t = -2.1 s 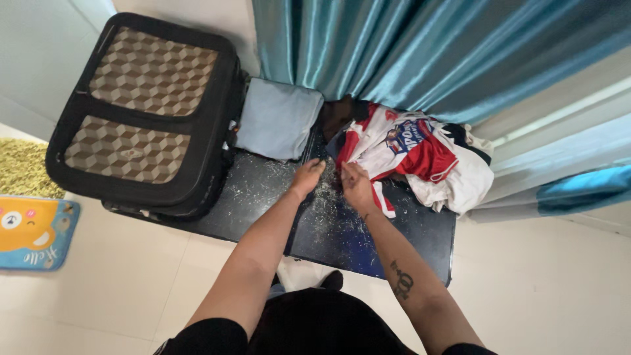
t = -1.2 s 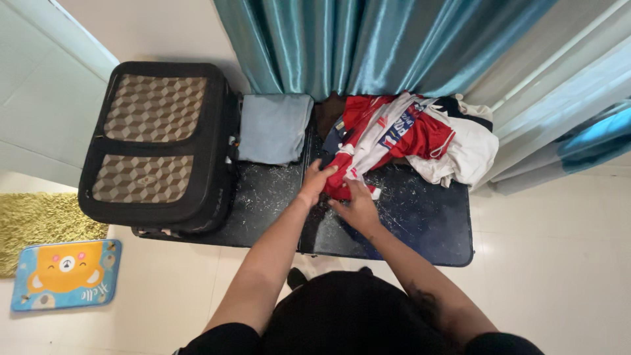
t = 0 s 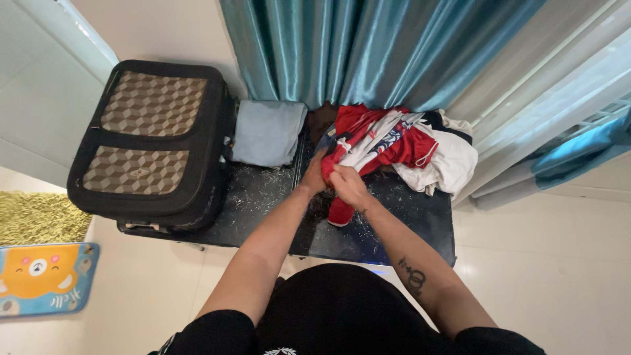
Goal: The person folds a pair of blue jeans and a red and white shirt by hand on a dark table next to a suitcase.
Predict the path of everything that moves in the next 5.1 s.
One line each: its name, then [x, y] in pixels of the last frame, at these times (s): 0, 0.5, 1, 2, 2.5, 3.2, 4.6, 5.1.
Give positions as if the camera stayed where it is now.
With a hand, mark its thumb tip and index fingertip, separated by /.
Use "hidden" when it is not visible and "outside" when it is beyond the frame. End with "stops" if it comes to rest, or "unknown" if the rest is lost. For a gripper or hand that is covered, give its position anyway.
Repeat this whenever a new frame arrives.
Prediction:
red and white shirt: [365, 150] [320, 168] [286, 171] [314, 152] [330, 146] [347, 204] [304, 217] [289, 210]
left hand: [336, 167]/[329, 148] [286, 172]/[288, 164] [217, 157]/[214, 154] [269, 134]/[260, 116] [261, 108]/[264, 101] [332, 213]/[336, 212] [266, 186]/[268, 179] [226, 187]/[225, 186]
right hand: [333, 173]/[332, 176] [264, 199]/[267, 206] [312, 131]/[320, 131] [407, 124]/[408, 118] [412, 117]/[409, 111] [441, 171]/[449, 163] [320, 205]/[317, 191] [324, 197]/[327, 192]

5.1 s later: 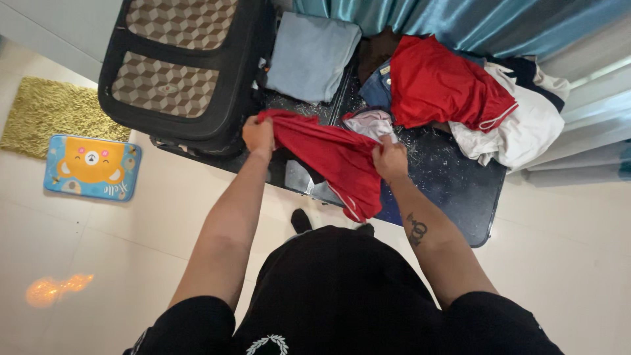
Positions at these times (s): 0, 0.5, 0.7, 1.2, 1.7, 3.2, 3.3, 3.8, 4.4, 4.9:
red and white shirt: [335, 156] [338, 171] [337, 171] [347, 164] [350, 158] [393, 166] [386, 164] [374, 182] [385, 162] [377, 160]
left hand: [269, 119]/[269, 117] [336, 151]/[348, 135] [342, 145]/[344, 139] [350, 145]/[341, 135] [305, 130]/[304, 123] [281, 102]/[285, 95] [281, 103]/[286, 96] [274, 127]/[271, 125] [299, 87]/[296, 93] [303, 115]/[290, 96]
right hand: [377, 147]/[382, 140] [352, 147]/[349, 141] [354, 143]/[353, 139] [381, 141]/[381, 132] [439, 149]/[440, 139] [557, 189]/[555, 181] [548, 195]/[546, 187] [529, 213]/[525, 209] [506, 174]/[500, 176] [468, 190]/[491, 187]

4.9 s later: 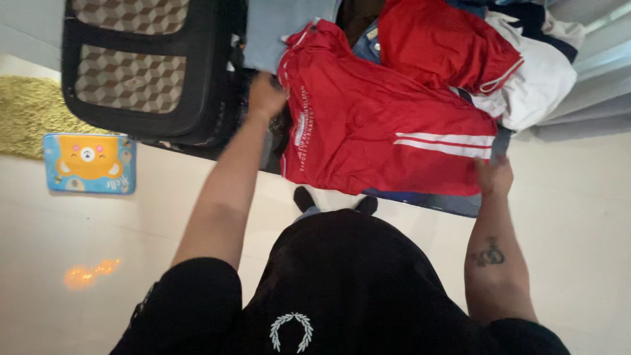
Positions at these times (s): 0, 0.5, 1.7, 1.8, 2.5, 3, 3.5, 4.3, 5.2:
red and white shirt: [373, 130] [367, 134] [360, 132] stops
left hand: [289, 88]/[272, 67] [284, 162]/[267, 160] [252, 154]/[248, 154] [255, 154]/[251, 156] [253, 149]/[249, 152] [257, 156]/[260, 161] [259, 155]/[258, 160] [264, 158]/[258, 161] [254, 146]/[252, 148]
right hand: [473, 155]/[497, 149] [455, 192]/[469, 199] [478, 204]/[482, 204] [479, 203]/[484, 200] [489, 183]/[489, 186] [481, 188]/[481, 194] [490, 179]/[478, 183] [489, 190]/[479, 198] [508, 184]/[492, 187]

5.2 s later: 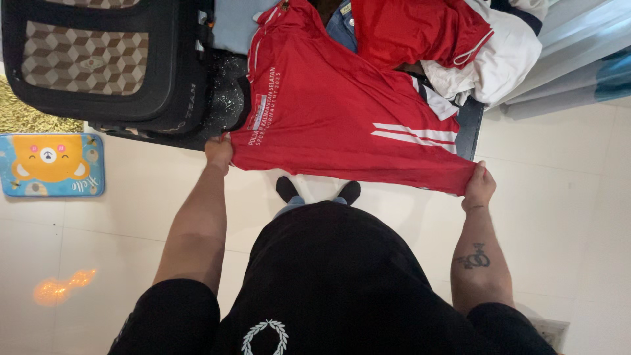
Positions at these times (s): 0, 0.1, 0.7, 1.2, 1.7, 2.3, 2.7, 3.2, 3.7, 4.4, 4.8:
left hand: [229, 133]/[228, 136] [229, 135]/[228, 138] [235, 146]/[229, 148] [235, 152]/[227, 156] [233, 151]/[226, 154] [228, 139]/[222, 136] [236, 135]/[232, 138] [243, 153]/[234, 149] [236, 128]/[229, 125] [255, 75]/[247, 70] [266, 66]/[257, 57]
right hand: [483, 161]/[469, 165] [474, 160]/[464, 170] [447, 189]/[450, 196] [445, 192]/[446, 200] [443, 192]/[445, 196] [433, 181]/[455, 180] [400, 172]/[427, 163] [391, 176]/[422, 161] [419, 153]/[434, 152] [436, 112]/[449, 100] [436, 108]/[449, 96]

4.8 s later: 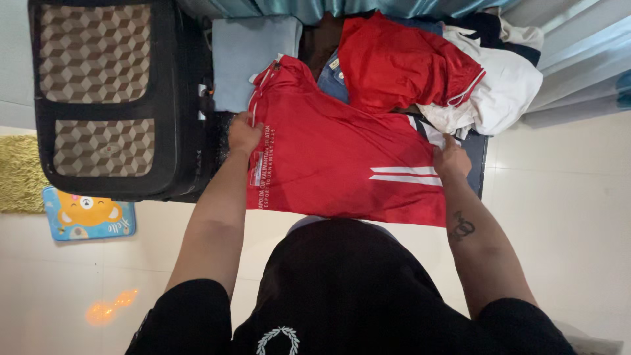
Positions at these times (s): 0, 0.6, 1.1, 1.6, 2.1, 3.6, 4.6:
left hand: [260, 125]/[250, 116] [276, 112]/[258, 93] [279, 109]/[264, 101] [264, 96]/[263, 94] [265, 74]/[263, 71] [269, 105]/[246, 95] [243, 84]/[238, 81]
right hand: [434, 148]/[446, 134] [436, 151]/[444, 145] [448, 135]/[455, 132] [462, 126]/[472, 126] [468, 115]/[474, 114] [418, 145]/[434, 127] [405, 159]/[428, 130]

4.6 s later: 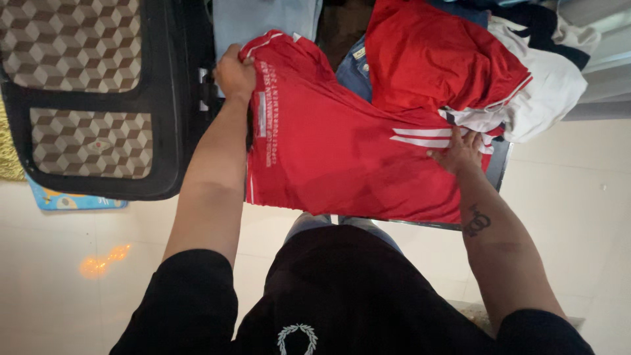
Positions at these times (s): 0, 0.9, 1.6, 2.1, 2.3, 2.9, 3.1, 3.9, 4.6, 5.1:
red and white shirt: [350, 150] [352, 136] [347, 142] [348, 137] [343, 130] [340, 132] [340, 136] [331, 131] [344, 140] [345, 139]
left hand: [249, 58]/[244, 54] [311, 178]/[290, 135] [272, 189]/[228, 154] [260, 182]/[230, 170] [256, 179]/[225, 167] [247, 176]/[229, 163] [239, 177]/[219, 167] [215, 179]/[215, 177] [248, 200]/[246, 200] [249, 202]/[248, 200]
right hand: [427, 155]/[457, 124] [359, 185]/[379, 154] [426, 204]/[451, 188] [427, 197]/[455, 184] [423, 197]/[449, 182] [411, 209]/[438, 187] [416, 216]/[431, 193] [434, 210]/[438, 202] [443, 212]/[451, 206] [443, 212]/[451, 206]

